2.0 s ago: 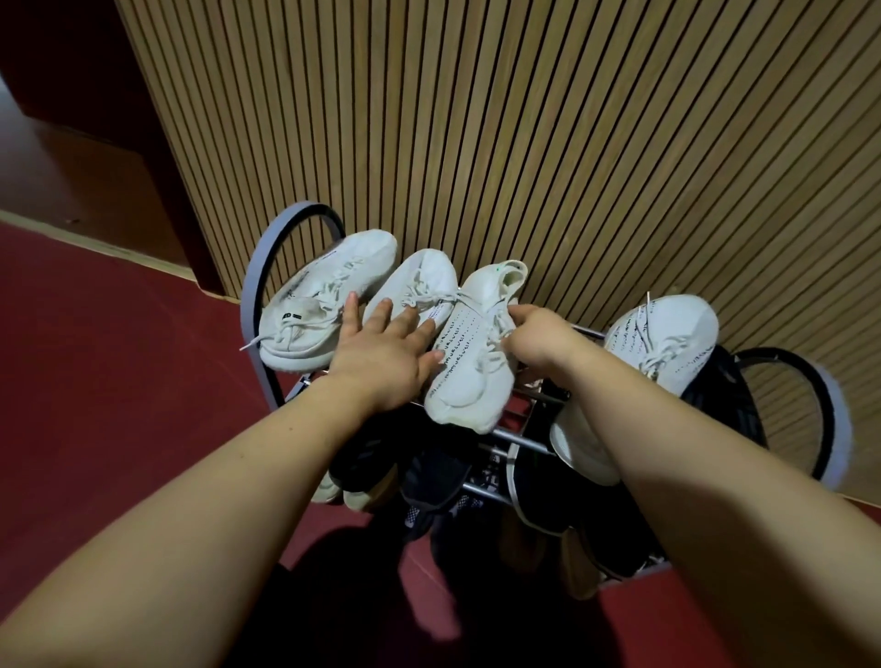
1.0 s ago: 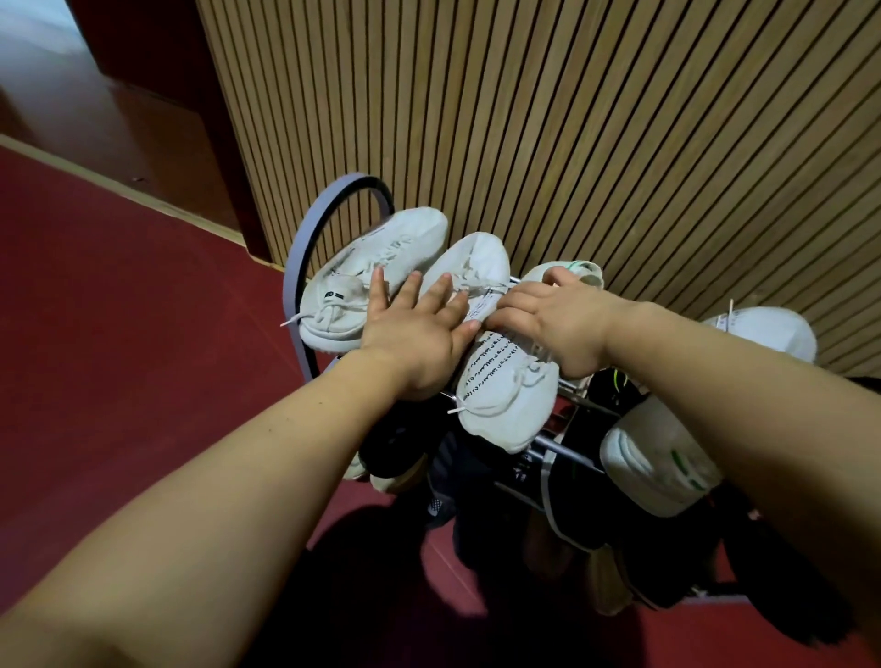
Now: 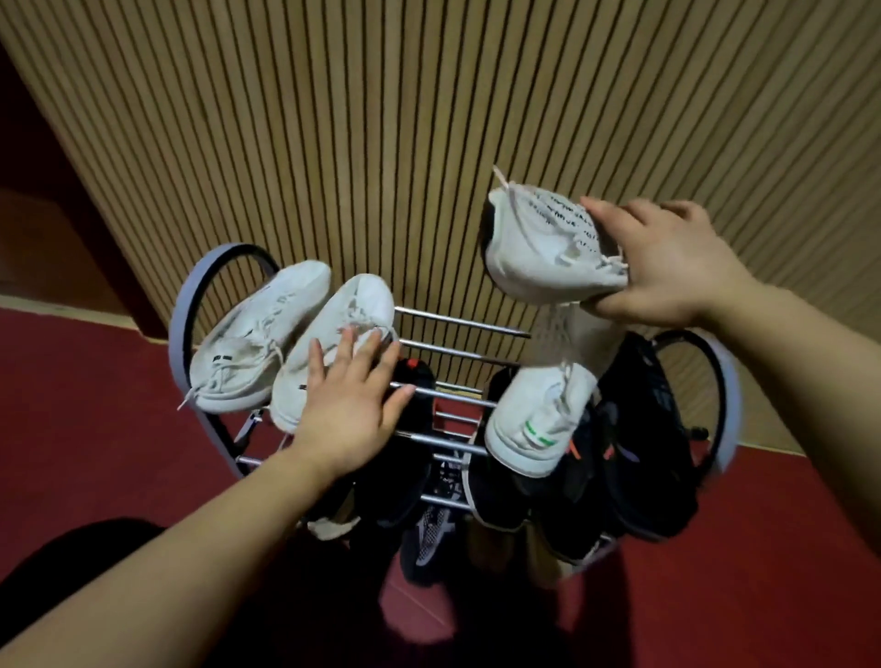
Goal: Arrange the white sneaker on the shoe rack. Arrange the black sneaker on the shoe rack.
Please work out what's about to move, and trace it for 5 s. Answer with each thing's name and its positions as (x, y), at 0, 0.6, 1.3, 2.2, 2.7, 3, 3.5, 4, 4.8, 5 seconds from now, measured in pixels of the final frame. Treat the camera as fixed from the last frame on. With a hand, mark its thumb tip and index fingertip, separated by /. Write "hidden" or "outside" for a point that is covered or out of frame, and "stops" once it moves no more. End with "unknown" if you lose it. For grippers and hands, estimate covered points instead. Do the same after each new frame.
white knit sneaker with green tag: (553, 251) (660, 376) (638, 384) (518, 383) (512, 379) (506, 375) (517, 373) (439, 421) stops
white knit sneaker with green tag: (548, 393) (556, 371) (520, 375) (418, 345) (424, 355) (417, 357) (418, 356) (418, 333) stops
black sneaker with orange marks: (647, 438) (647, 438) (647, 438) (647, 438) (647, 438) (647, 438) (647, 438) (647, 438) (657, 398) (623, 412)
left hand: (412, 384)/(399, 333) (578, 444)/(558, 360) (525, 452)/(493, 360) (425, 428)/(403, 362) (432, 439)/(427, 369) (389, 424)/(370, 428) (456, 351)/(439, 317) (478, 359)/(450, 317) (484, 401)/(484, 354) (485, 400)/(480, 353)
right hand: (584, 303)/(582, 196) (617, 396)/(654, 356) (604, 468)/(644, 404) (435, 426)/(474, 405) (441, 433)/(488, 409) (436, 435)/(465, 373) (437, 446)/(459, 390) (470, 473)/(497, 398) (656, 443)/(707, 461) (585, 456)/(657, 446)

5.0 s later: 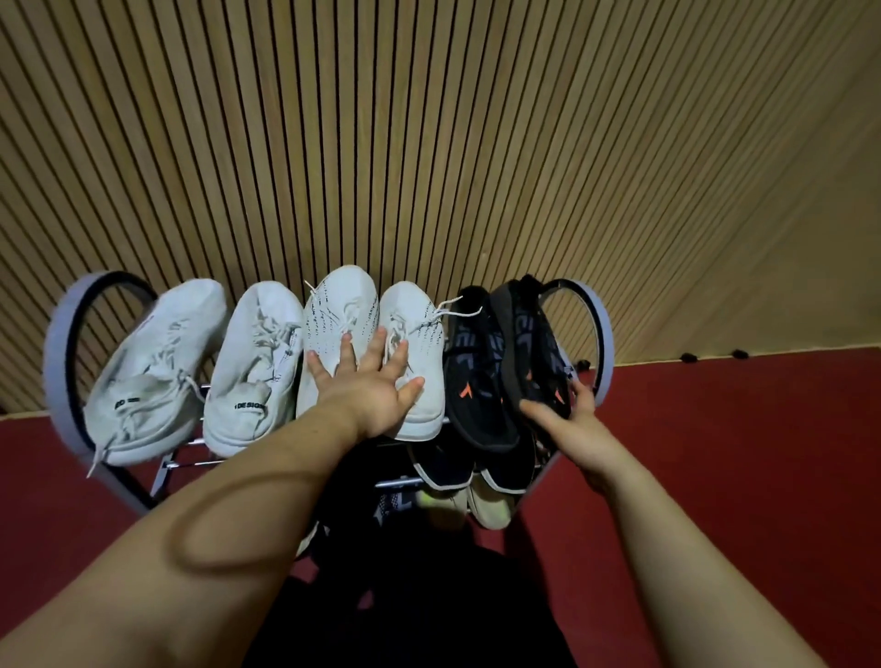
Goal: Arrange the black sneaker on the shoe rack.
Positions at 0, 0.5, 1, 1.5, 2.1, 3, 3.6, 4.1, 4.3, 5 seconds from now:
black sneaker with orange marks: (534, 355) (525, 319) (393, 352) (367, 335) (367, 322) (367, 323) (365, 332) (375, 332) (374, 335) (392, 329)
black sneaker with orange marks: (478, 369) (478, 369) (478, 369) (478, 369) (478, 359) (520, 363) (462, 343) (444, 362) (450, 357) (540, 351)
left hand: (420, 375)/(404, 335) (420, 367)/(396, 313) (337, 373)/(267, 262) (337, 398)/(294, 255) (360, 369)/(317, 273) (383, 379)/(321, 305) (369, 346)/(337, 335) (375, 413)/(335, 314) (370, 419)/(330, 314) (402, 385)/(357, 302)
right hand: (514, 398)/(563, 376) (512, 370)/(562, 320) (431, 391)/(424, 319) (431, 361)/(376, 283) (444, 421)/(495, 353) (487, 382)/(528, 321) (498, 345)/(424, 311) (458, 347)/(428, 321) (392, 339)/(427, 327) (535, 416)/(526, 368)

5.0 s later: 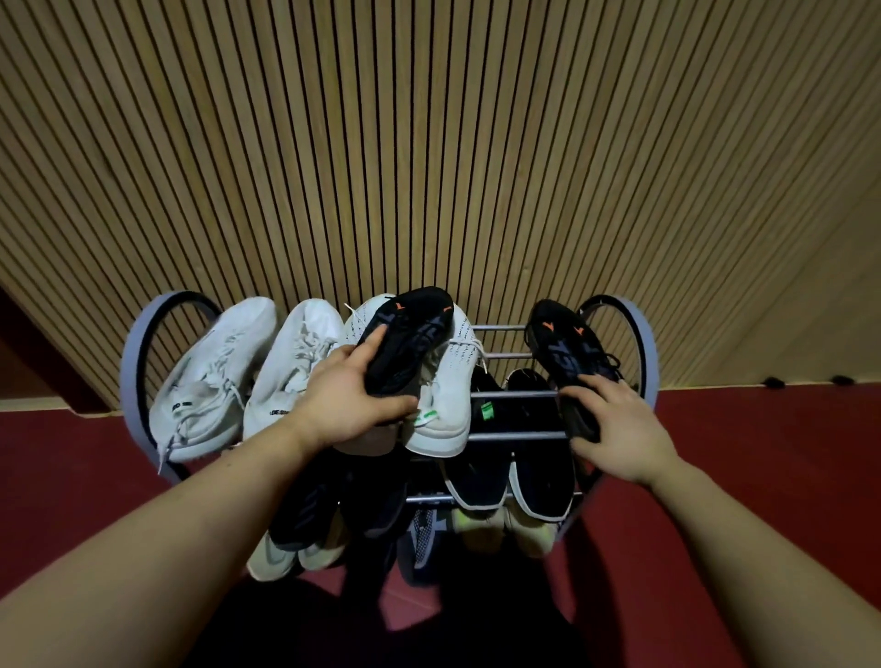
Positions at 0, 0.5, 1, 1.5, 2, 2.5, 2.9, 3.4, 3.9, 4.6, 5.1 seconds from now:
black sneaker with orange marks: (405, 344) (529, 370) (516, 355) (515, 360) (508, 346) (509, 345) (508, 349) (508, 354) (512, 354) (510, 378) (510, 378)
black sneaker with orange marks: (574, 369) (591, 373) (586, 368) (588, 364) (581, 358) (581, 356) (577, 357) (573, 361) (580, 356) (574, 413) (574, 413)
left hand: (420, 399)/(385, 318) (576, 425)/(542, 361) (552, 412)/(531, 364) (565, 447)/(536, 380) (558, 441)/(542, 357) (550, 441)/(542, 366) (551, 467)/(539, 368) (544, 455)/(529, 374) (543, 459)/(527, 377) (463, 538)/(472, 466) (346, 542)/(312, 469)
right hand: (563, 438)/(560, 387) (570, 435)/(583, 372) (579, 476)/(575, 411) (564, 424)/(583, 369) (564, 418)/(581, 365) (557, 428)/(567, 369) (554, 446)/(560, 371) (573, 462)/(566, 365) (569, 464)/(565, 369) (526, 460)/(561, 380) (380, 511)/(416, 453)

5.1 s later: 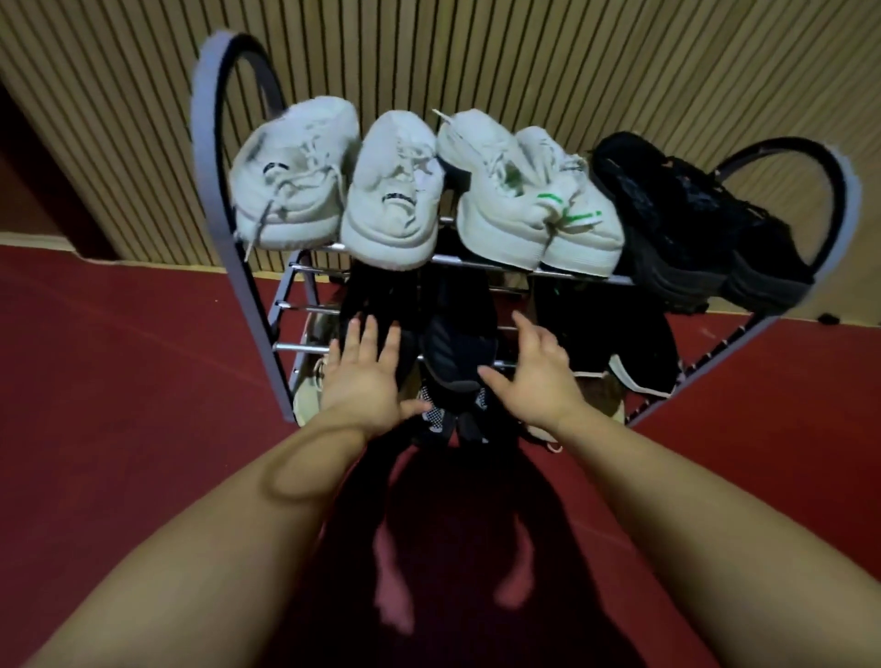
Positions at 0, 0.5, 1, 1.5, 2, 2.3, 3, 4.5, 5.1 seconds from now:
black sneaker with red heel tab: (458, 328) (480, 334) (481, 329) (526, 340) (519, 333) (507, 332) (533, 331) (521, 319) (495, 333)
black sneaker with red heel tab: (377, 310) (377, 310) (377, 310) (377, 310) (377, 310) (377, 310) (377, 310) (391, 316) (387, 362)
left hand: (432, 396)/(393, 316) (431, 407)/(394, 316) (430, 408)/(394, 317) (450, 383)/(395, 299) (464, 389)/(431, 310) (444, 380)/(410, 315) (425, 369)/(413, 321) (415, 382)/(360, 302) (370, 428)/(351, 310)
right hand: (477, 364)/(518, 309) (471, 388)/(518, 322) (458, 374)/(515, 316) (565, 402)/(566, 299) (510, 360)/(530, 296) (499, 364)/(501, 305) (498, 384)/(490, 329) (492, 373)/(487, 320) (443, 379)/(441, 289)

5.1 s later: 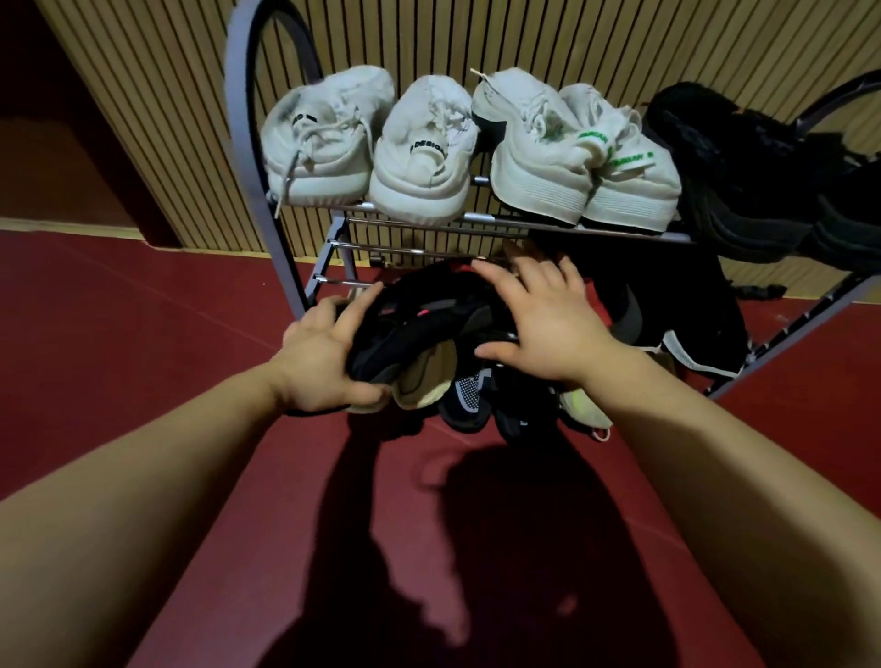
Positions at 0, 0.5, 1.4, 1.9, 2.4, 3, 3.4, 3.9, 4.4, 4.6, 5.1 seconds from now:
black sneaker with red heel tab: (530, 296) (521, 334) (748, 321) (716, 341) (714, 350) (695, 332) (535, 288) (474, 277) (462, 280) (476, 275) (476, 275)
black sneaker with red heel tab: (413, 320) (452, 370) (604, 293) (601, 293) (601, 287) (516, 284) (405, 273) (395, 275) (389, 270) (392, 265) (392, 276)
left hand: (398, 393)/(382, 276) (429, 424)/(445, 293) (589, 370)/(546, 282) (623, 340)/(588, 271) (643, 331)/(608, 268) (546, 332)/(526, 272) (430, 341)/(419, 273) (420, 345)/(399, 272) (415, 333)/(393, 260) (449, 319)/(432, 264) (487, 342)/(477, 272)
right hand: (474, 347)/(474, 252) (523, 397)/(493, 279) (709, 332)/(800, 298) (675, 399)/(736, 305) (667, 396)/(728, 310) (645, 378)/(732, 292) (503, 335)/(577, 263) (449, 338)/(502, 271) (452, 317)/(487, 268) (552, 311)/(604, 282) (581, 335)/(598, 313)

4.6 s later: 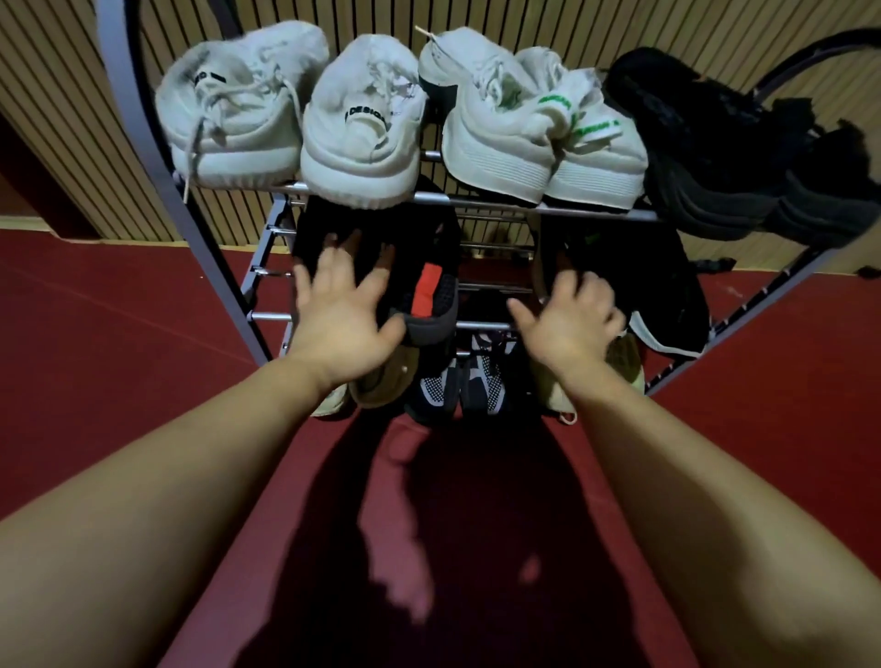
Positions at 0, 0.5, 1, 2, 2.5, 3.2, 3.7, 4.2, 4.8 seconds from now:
black sneaker with green stripes and white sole: (578, 262) (575, 274) (563, 287) (623, 394) (529, 310) (410, 269) (394, 280) stops
black sneaker with green stripes and white sole: (663, 292) (663, 292) (663, 292) (663, 292) (663, 292) (663, 292) (664, 287) (648, 294) (640, 318)
left hand: (405, 312)/(383, 252) (448, 335)/(433, 259) (450, 341)/(435, 261) (524, 416)/(581, 305) (497, 376)/(475, 257) (423, 336)/(381, 241) (533, 355)/(551, 277) (512, 378)/(517, 307) (508, 384)/(514, 309)
right hand: (516, 297)/(568, 265) (547, 321)/(562, 297) (514, 306)/(590, 275) (681, 462)/(647, 326) (629, 365)/(633, 270) (455, 358)/(458, 278) (621, 325)/(688, 293) (618, 344)/(686, 299) (597, 371)/(654, 305)

